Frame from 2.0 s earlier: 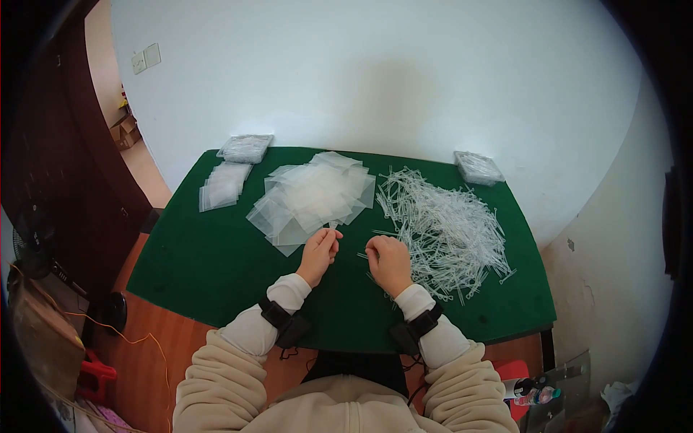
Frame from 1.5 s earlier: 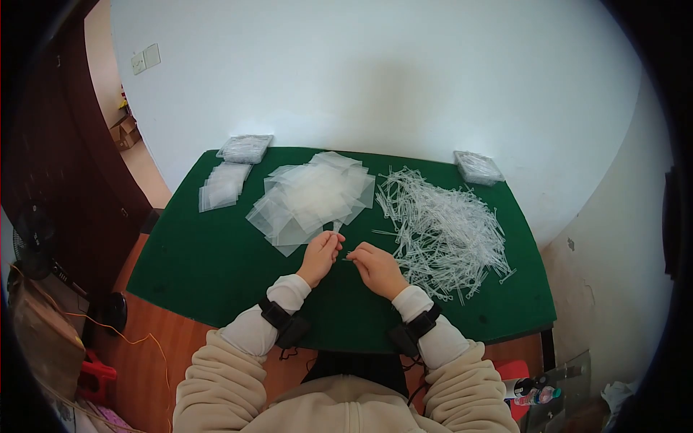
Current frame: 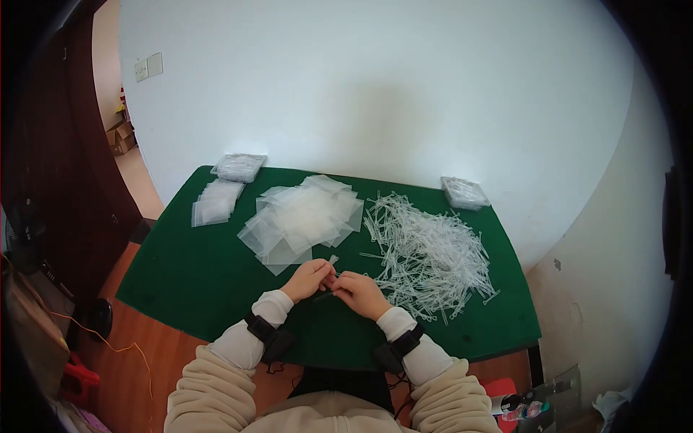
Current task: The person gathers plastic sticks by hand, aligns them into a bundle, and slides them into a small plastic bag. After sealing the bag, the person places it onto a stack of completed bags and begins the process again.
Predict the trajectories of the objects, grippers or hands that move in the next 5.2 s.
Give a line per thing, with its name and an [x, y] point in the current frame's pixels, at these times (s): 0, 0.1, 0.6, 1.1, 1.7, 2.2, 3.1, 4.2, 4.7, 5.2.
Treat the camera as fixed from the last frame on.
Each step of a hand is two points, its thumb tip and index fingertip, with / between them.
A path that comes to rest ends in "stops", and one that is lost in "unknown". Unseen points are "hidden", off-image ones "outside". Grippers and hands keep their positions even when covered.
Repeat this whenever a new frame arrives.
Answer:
bundle of clear plastic sticks: [330, 265] [334, 267] [344, 271] [345, 270] [343, 267] [342, 268] [319, 251] [344, 272] [344, 275] [330, 259]
left hand: [329, 264]/[333, 273] [333, 270]/[336, 279] [341, 276]/[345, 285] [342, 276]/[349, 283] [338, 271]/[347, 277] [338, 270]/[347, 276] [318, 253]/[326, 258] [343, 282]/[347, 280] [344, 286]/[349, 286] [333, 265]/[339, 268]
right hand: [336, 292]/[336, 288] [337, 288]/[338, 285] [347, 275]/[353, 261] [353, 272]/[352, 257] [353, 269]/[354, 255] [353, 270]/[354, 257] [352, 276]/[353, 276] [350, 274]/[349, 268] [369, 272]/[372, 264] [368, 272]/[369, 269]

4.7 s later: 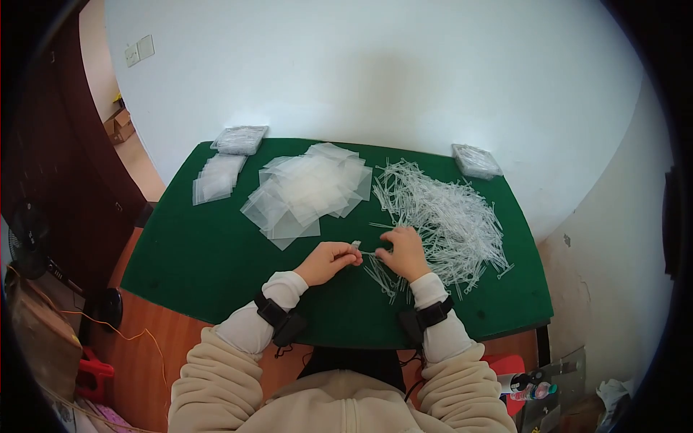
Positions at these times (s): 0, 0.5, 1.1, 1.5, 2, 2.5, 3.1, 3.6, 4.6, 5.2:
bundle of clear plastic sticks: [354, 248] [339, 231] [342, 232] [352, 241] [356, 246] [357, 246] [357, 248] [353, 247] [341, 235] [340, 233]
left hand: [354, 259]/[360, 259] [342, 238]/[349, 240] [340, 237]/[346, 237] [349, 251]/[355, 252] [354, 256]/[363, 258] [357, 258]/[362, 256] [356, 261]/[359, 257] [354, 258]/[358, 256] [348, 245]/[353, 243] [344, 238]/[350, 238]
right hand: [380, 244]/[384, 235] [379, 243]/[380, 241] [357, 263]/[356, 258] [364, 250]/[365, 242] [361, 251]/[363, 226] [362, 249]/[361, 237] [359, 252]/[361, 234] [361, 249]/[364, 235] [376, 247]/[381, 232] [386, 259]/[390, 247]

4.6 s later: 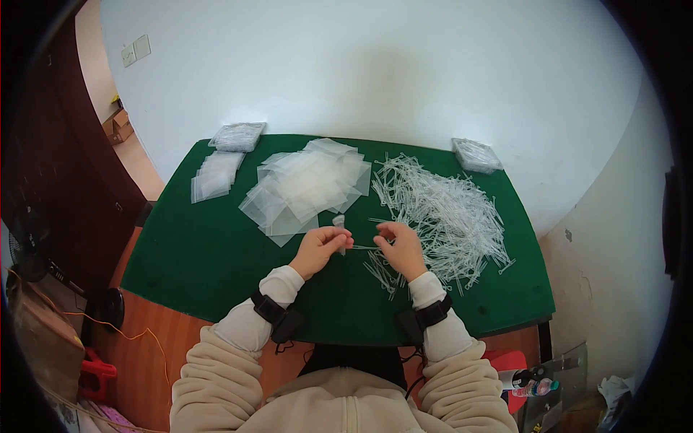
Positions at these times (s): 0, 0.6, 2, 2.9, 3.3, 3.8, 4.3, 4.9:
bundle of clear plastic sticks: [340, 231] [338, 228] [354, 240] [357, 248] [355, 248] [357, 251] [345, 232] [327, 223]
left hand: [347, 241]/[352, 239] [342, 233]/[349, 234] [352, 251]/[359, 253] [356, 259]/[363, 258] [356, 260]/[362, 259] [357, 262]/[362, 263] [348, 242]/[353, 242] [330, 224]/[335, 222]
right hand: [375, 242]/[380, 227] [386, 255]/[390, 242] [367, 244]/[368, 230] [366, 244]/[364, 234] [365, 248]/[360, 243] [382, 234]/[383, 226] [383, 243]/[384, 243] [381, 234]/[380, 232]

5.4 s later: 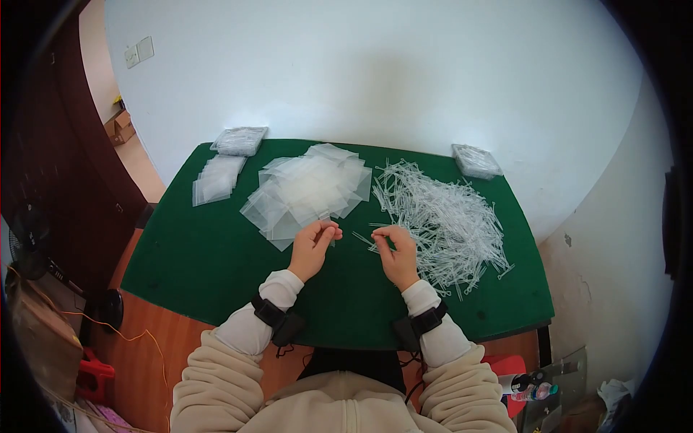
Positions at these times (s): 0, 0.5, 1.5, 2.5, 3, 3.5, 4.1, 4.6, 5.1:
bundle of clear plastic sticks: [327, 227] [322, 223] [351, 248] [357, 249] [358, 251] [359, 252] [357, 250] [358, 249] [280, 210]
few clear plastic sticks: [372, 249] [347, 261] [362, 247] hidden hidden hidden hidden hidden hidden
left hand: [332, 229]/[337, 228] [328, 227]/[333, 226] [352, 258]/[356, 262] [355, 258]/[358, 253] [357, 262]/[358, 257] [358, 262]/[357, 259] [357, 260]/[358, 256] [356, 261]/[357, 255] [281, 202]/[286, 200]
right hand: [377, 238]/[377, 235] [362, 262]/[359, 259] [370, 244]/[369, 234] [361, 256]/[362, 250] [357, 259]/[359, 253] [357, 259]/[358, 253] [357, 259]/[359, 253] [355, 256]/[355, 249] [308, 259]/[307, 235]

